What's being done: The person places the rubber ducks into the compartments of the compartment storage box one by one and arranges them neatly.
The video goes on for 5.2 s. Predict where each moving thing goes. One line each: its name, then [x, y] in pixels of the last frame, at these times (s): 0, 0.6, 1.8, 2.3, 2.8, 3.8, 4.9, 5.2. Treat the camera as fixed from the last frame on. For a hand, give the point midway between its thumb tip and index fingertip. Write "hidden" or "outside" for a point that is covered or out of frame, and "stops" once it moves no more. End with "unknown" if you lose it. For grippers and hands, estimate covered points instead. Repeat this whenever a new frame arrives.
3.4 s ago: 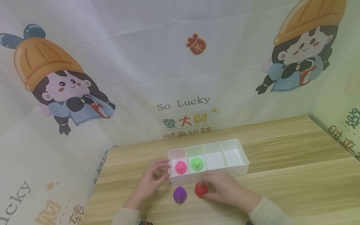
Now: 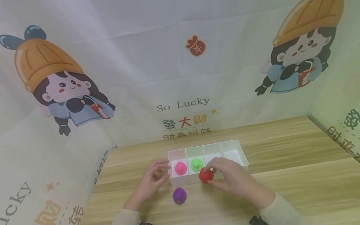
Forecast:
red rubber duck: [206, 176] [211, 166] [215, 159] [215, 158] [215, 158] [215, 161] stops
right hand: [201, 172] [206, 164] [208, 157] [208, 156] [207, 157] [207, 158] [203, 154] [201, 155]

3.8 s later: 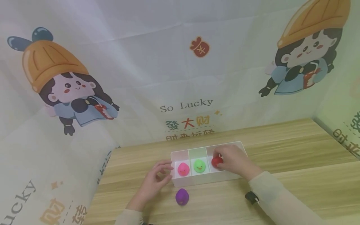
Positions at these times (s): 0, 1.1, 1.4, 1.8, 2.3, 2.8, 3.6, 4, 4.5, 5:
right hand: [209, 159] [206, 155] [204, 156] [200, 162] [189, 171] [182, 176] [177, 192] stops

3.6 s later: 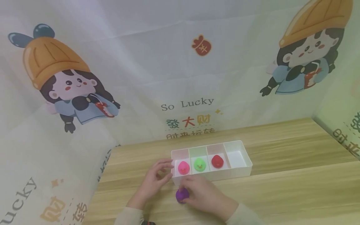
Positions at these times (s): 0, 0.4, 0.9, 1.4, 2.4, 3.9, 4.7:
purple rubber duck: [182, 196] [182, 196] [182, 195] [182, 195] [185, 195] [200, 183] [213, 169]
right hand: [177, 191] [176, 192] [176, 191] [176, 191] [178, 192] [193, 179] [205, 168]

